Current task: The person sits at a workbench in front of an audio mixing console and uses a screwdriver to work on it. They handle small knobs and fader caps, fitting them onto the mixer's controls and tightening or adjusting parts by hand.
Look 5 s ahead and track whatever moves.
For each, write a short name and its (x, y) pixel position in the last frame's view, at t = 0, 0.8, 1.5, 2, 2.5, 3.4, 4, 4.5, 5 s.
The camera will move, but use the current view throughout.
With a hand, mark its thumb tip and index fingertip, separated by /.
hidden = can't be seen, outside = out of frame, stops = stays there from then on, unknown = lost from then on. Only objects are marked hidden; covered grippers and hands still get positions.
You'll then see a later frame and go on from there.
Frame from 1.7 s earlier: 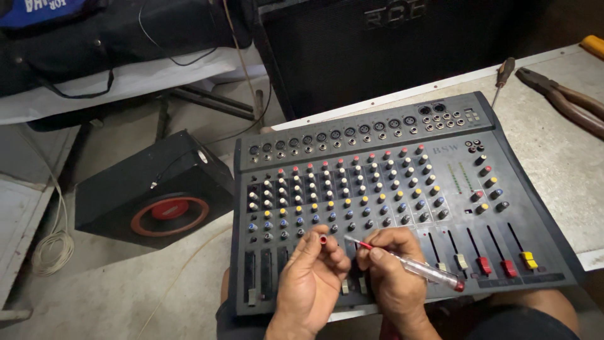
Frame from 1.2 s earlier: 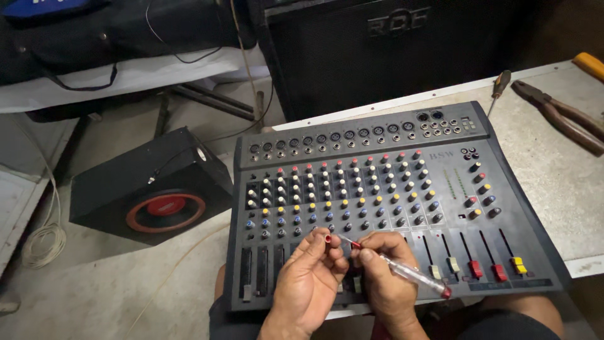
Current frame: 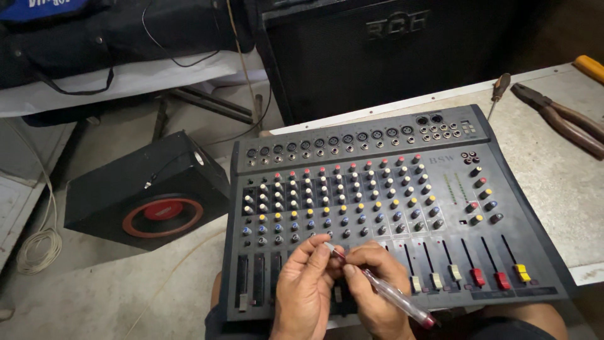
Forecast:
clear tester screwdriver with red cap: (382, 287) (408, 283) (412, 283) (408, 279) (422, 275) (385, 281) (389, 291) (394, 308) (413, 314)
small gray knob with red insert: (328, 247) (343, 254) (351, 253) (351, 252) (351, 250) (344, 249) (345, 258) (328, 285) (345, 292)
left hand: (320, 250)/(326, 240) (334, 251)/(339, 241) (342, 249)/(347, 241) (342, 249)/(346, 240) (336, 248)/(340, 238) (334, 252)/(343, 246) (337, 261)/(337, 252) (323, 292)/(314, 282) (341, 306)/(333, 295)
right hand: (348, 267)/(350, 262) (367, 265)/(372, 262) (372, 263)/(374, 256) (369, 262)/(372, 255) (390, 261)/(390, 259) (352, 259)/(358, 250) (355, 269)/(362, 262) (349, 298)/(357, 279) (364, 295)/(372, 279)

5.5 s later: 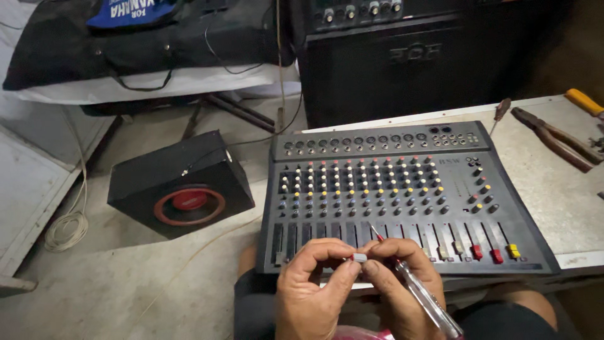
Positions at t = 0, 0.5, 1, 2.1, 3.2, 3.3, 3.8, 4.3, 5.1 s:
clear tester screwdriver with red cap: (413, 282) (425, 286) stops
left hand: (355, 265)/(349, 256) (363, 263)/(360, 254) (362, 262)/(360, 259) (360, 263)/(359, 255) stops
right hand: (371, 267)/(378, 252) (379, 269)/(390, 254) (377, 272)/(387, 255) (384, 271)/(394, 253) (379, 269)/(389, 254) (377, 269)/(388, 255) (375, 271)/(387, 257) (377, 269)/(386, 254) (381, 270)/(390, 255)

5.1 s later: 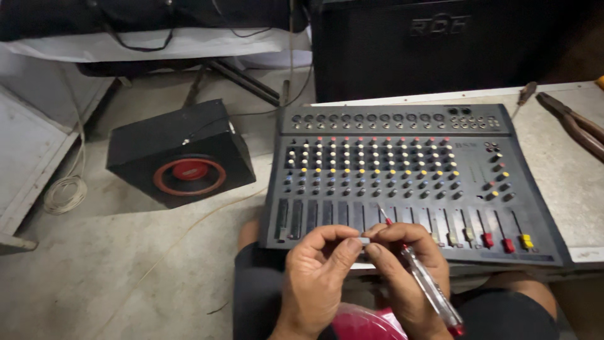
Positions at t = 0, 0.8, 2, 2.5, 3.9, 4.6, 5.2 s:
clear tester screwdriver with red cap: (417, 267) (436, 261) (438, 267) (435, 264) (437, 259) (435, 266) (436, 270)
small gray knob with red insert: (363, 242) (383, 237) (381, 239) (379, 238) (376, 237) stops
left hand: (355, 243)/(358, 236) (373, 237)/(376, 235) (371, 238)/(375, 236) (372, 238)/(374, 234) (373, 244)/(369, 233) (365, 243)/(366, 233) (360, 241)/(368, 234)
right hand: (375, 251)/(385, 237) (394, 247)/(407, 231) (392, 251)/(406, 233) (390, 250)/(402, 233) (391, 246)/(400, 231) (387, 248)/(404, 235) (385, 255)/(403, 242)

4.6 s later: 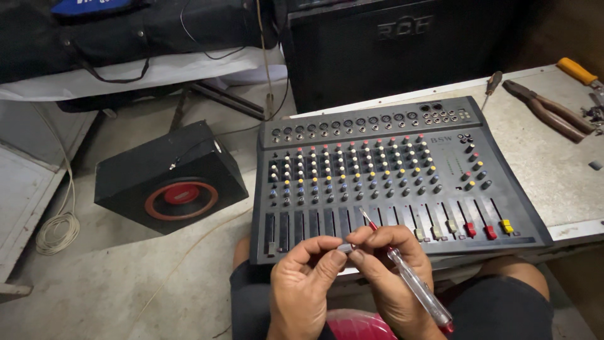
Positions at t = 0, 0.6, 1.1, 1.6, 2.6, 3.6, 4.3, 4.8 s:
clear tester screwdriver with red cap: (403, 268) (403, 272) (385, 242) (339, 176) (328, 168) stops
small gray knob with red insert: (345, 248) (346, 251) (343, 222) (280, 152) hidden hidden hidden (292, 150)
left hand: (338, 254)/(339, 244) (333, 253)/(340, 245) (329, 222)/(338, 220) (275, 150)/(273, 148) (287, 153)/(288, 149) (288, 152)/(287, 153) (287, 152)/(258, 140) (286, 147)/(255, 133)
right hand: (359, 256)/(372, 243) (357, 263)/(372, 250) (350, 229)/(359, 219) (318, 160)/(319, 156) (312, 155)/(315, 147) (313, 154)/(316, 147) (316, 154)/(319, 148) (318, 153)/(320, 148)

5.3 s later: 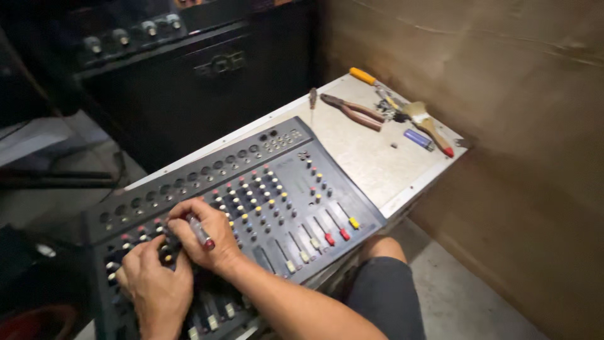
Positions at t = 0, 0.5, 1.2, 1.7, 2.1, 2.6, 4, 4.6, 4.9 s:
clear tester screwdriver with red cap: (196, 227) (292, 205) (400, 158) (400, 147) (401, 161) (348, 228) (316, 290) (336, 285) (335, 278)
small gray knob with red insert: (394, 145) (394, 145) hidden hidden hidden hidden (275, 282) (269, 290) (268, 290)
left hand: (182, 253)/(162, 241) (267, 227)/(252, 208) (377, 199)/(368, 172) (382, 206)/(374, 183) (372, 207)/(364, 186) (314, 232)/(304, 213) (275, 293)/(270, 277) (271, 293)/(268, 283) (268, 292)/(265, 282)
right hand: (169, 220)/(171, 215) (271, 193)/(270, 191) (395, 146)/(399, 138) (400, 138)/(400, 134) (387, 150)/(392, 147) (323, 206)/(326, 201) (283, 284)/(284, 272) (302, 275)/(286, 271) (307, 272)/(305, 270)

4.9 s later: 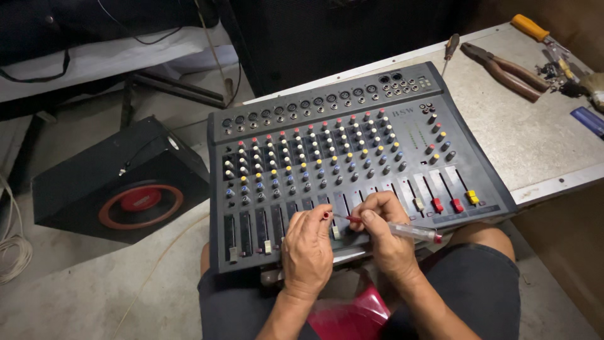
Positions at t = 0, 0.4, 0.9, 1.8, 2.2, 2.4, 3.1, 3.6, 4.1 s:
clear tester screwdriver with red cap: (392, 228) (381, 221) (387, 221) (378, 229) (377, 226) (381, 223) (386, 223) (376, 224) (387, 223)
right hand: (366, 213)/(365, 212) (357, 218)/(360, 208) (371, 219)/(366, 214) (358, 225)/(357, 222) (357, 222)/(355, 220) (360, 220)/(358, 219) (365, 216)/(362, 218) (353, 220)/(351, 221) (369, 220)/(363, 218)

